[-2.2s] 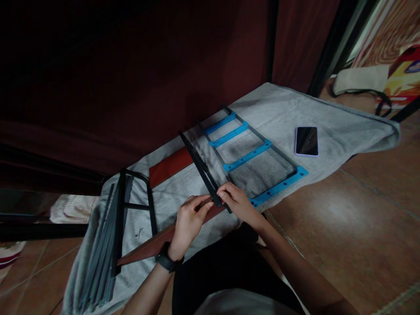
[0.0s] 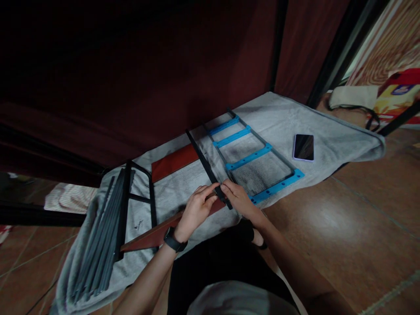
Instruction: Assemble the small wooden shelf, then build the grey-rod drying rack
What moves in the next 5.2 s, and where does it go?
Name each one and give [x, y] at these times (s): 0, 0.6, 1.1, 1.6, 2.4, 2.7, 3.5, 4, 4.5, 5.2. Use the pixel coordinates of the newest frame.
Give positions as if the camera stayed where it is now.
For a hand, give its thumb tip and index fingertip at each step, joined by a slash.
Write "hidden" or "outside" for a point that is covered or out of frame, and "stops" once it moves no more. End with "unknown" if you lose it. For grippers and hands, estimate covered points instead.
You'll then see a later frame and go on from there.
black metal side frame: [208, 168] [204, 170] [198, 172] stops
left hand: [215, 197]/[220, 185] [203, 211]/[203, 193] [192, 214]/[196, 205] stops

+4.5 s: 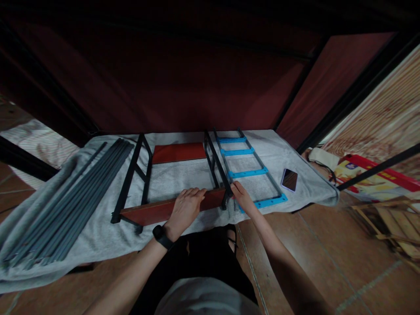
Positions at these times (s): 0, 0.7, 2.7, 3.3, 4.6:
left hand: [202, 197]/[207, 192] [201, 197]/[207, 193] [201, 198]/[207, 195] [200, 200]/[207, 195] [220, 191]/[229, 182]
right hand: [231, 185]/[231, 191] [229, 186]/[230, 190] [226, 186]/[231, 194] [233, 192]/[228, 191] [228, 200]/[224, 200]

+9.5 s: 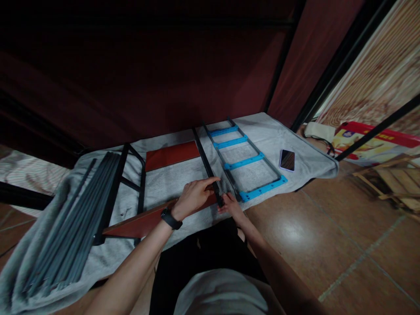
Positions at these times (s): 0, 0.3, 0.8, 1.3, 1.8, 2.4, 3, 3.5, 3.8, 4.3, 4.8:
long brown wooden board: [159, 218] [159, 219] [160, 218] [159, 218] [160, 217] [159, 218] [161, 217] [160, 217] [160, 218] [161, 220] [171, 215]
right hand: [221, 196]/[222, 199] [220, 199]/[220, 201] [221, 200]/[222, 200] [220, 197]/[220, 203] [221, 201]/[221, 202] [221, 200]/[220, 202] [221, 200]/[222, 203] [223, 194]/[222, 196] [221, 184]/[219, 184] [220, 186]/[218, 190] [221, 188]/[222, 193]

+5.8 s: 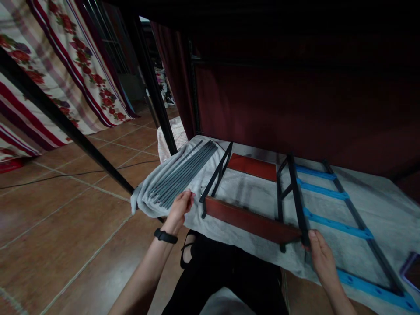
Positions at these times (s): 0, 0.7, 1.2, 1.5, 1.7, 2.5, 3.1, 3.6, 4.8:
long brown wooden board: [249, 221] [248, 219] [245, 216] [244, 216] [244, 214] [246, 216] [248, 217] stops
left hand: [191, 187]/[194, 196] [203, 189]/[199, 200] [205, 188]/[198, 198] [206, 187]/[200, 198] [204, 187]/[198, 198] [204, 188]/[199, 198] [203, 189]/[199, 199] [203, 189]/[197, 200] [208, 193]/[201, 196]

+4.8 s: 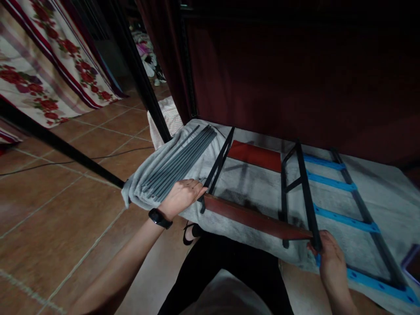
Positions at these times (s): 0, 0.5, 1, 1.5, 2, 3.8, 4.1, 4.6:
long brown wooden board: [253, 219] [254, 219] [251, 213] stops
left hand: [207, 191]/[199, 193] [207, 190]/[199, 193] [204, 188]/[196, 196] [215, 158]/[211, 153] [232, 146]/[229, 133] [231, 144]/[230, 138] [231, 145]/[232, 139] [234, 142]/[235, 137]

